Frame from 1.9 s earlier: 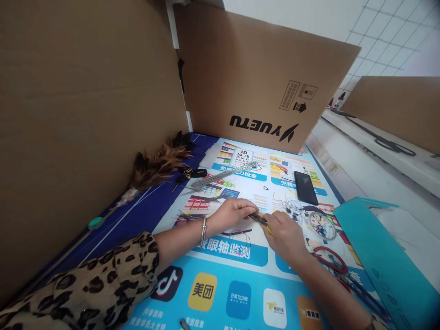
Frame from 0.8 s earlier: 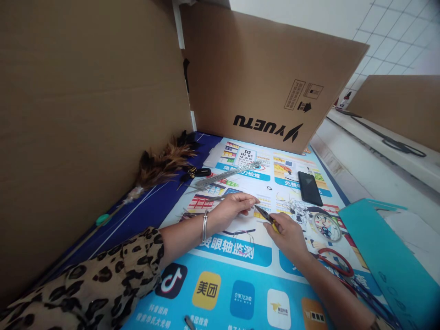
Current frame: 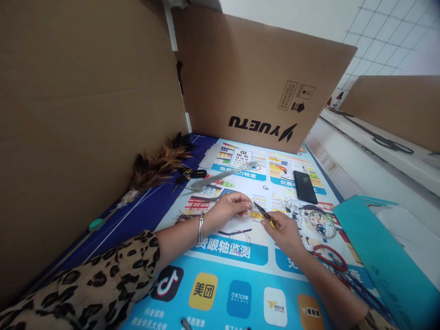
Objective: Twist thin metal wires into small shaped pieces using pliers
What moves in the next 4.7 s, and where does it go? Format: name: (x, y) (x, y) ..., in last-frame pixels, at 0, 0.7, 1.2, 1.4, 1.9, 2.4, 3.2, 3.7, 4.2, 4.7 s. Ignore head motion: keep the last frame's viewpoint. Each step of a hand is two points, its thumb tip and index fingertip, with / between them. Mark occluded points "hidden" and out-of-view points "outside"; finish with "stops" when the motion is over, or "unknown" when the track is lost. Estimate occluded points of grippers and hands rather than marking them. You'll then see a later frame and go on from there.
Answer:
yellow-handled pliers: (267, 217) (266, 218) (266, 217) (270, 214) (276, 206) (272, 210) stops
short thin metal wire: (252, 204) (250, 203) (249, 201) (244, 197) (235, 195) (228, 196) (245, 189) (245, 191) hidden hidden
left hand: (251, 204)/(251, 205) (250, 203)/(249, 205) (248, 200)/(247, 202) (244, 197)/(243, 199) (237, 197)/(235, 198) (229, 202)/(226, 203) (244, 191)/(242, 193) (244, 191)/(243, 190) (244, 202)/(242, 202) (244, 202)/(244, 203)
right hand: (266, 221)/(264, 217) (265, 222)/(264, 218) (265, 222)/(264, 218) (267, 219)/(266, 216) (272, 212)/(270, 211) (268, 215)/(268, 214) stops

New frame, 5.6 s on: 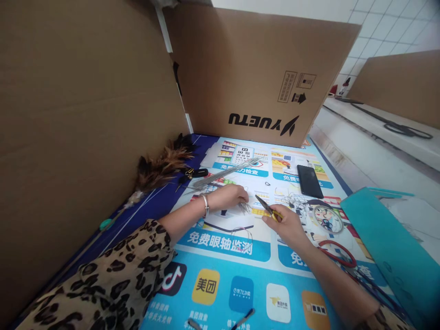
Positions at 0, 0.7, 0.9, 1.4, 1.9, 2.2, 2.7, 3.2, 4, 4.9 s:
left hand: (245, 200)/(248, 203) (243, 200)/(246, 203) (243, 199)/(246, 203) (248, 196)/(251, 197) (249, 201)/(251, 199) (253, 193)/(252, 194) stops
right hand: (266, 216)/(267, 210) (266, 217)/(267, 210) (266, 218)/(267, 210) (272, 215)/(272, 208) (271, 217)/(269, 209) (274, 214)/(274, 206) stops

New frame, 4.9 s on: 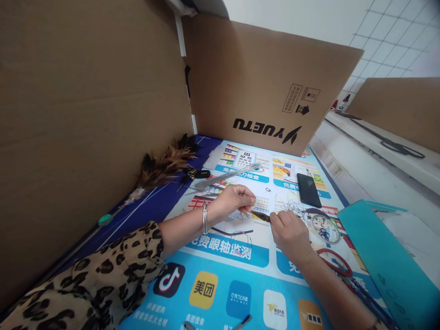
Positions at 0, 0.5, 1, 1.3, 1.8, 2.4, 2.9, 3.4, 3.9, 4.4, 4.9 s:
left hand: (256, 201)/(255, 201) (257, 206)/(255, 206) (256, 209)/(256, 208) (256, 211)/(256, 210) (257, 214)/(257, 213) (255, 211)/(256, 212) (254, 202)/(252, 204) (254, 202)/(251, 206) stops
right hand: (274, 221)/(272, 217) (271, 226)/(269, 222) (268, 227)/(266, 224) (269, 228)/(267, 226) (270, 230)/(268, 230) (267, 228)/(268, 224) (271, 222)/(271, 217) stops

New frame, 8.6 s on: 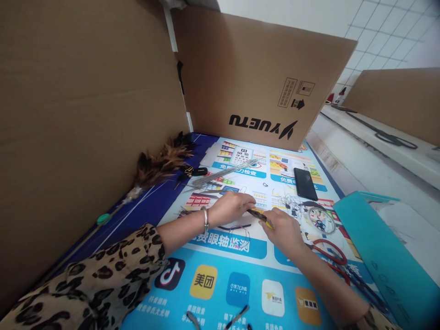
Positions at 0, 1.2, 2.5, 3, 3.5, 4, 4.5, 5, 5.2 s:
short thin metal wire: (250, 208) (248, 193) (239, 186) hidden hidden hidden hidden hidden hidden
left hand: (253, 204)/(256, 205) (248, 189)/(250, 193) (238, 185)/(239, 187) (234, 182)/(236, 184) (241, 197)/(242, 198) (241, 205)/(241, 202) (239, 214)/(234, 210) (242, 205)/(240, 205) (242, 208)/(241, 207)

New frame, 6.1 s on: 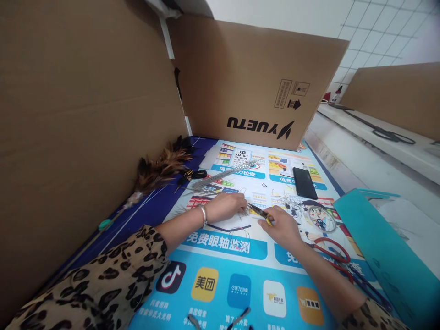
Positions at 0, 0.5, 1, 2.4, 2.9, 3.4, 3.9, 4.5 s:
left hand: (244, 208)/(245, 211) (243, 203)/(244, 205) (244, 199)/(248, 201) (250, 200)/(251, 199) (248, 195)/(248, 199) (246, 195)/(245, 198) (246, 198)/(246, 202) (247, 200)/(245, 204)
right hand: (262, 220)/(264, 214) (262, 219)/(264, 213) (262, 220)/(264, 214) (263, 217)/(265, 215) (261, 221)/(262, 214) (269, 217)/(267, 209) stops

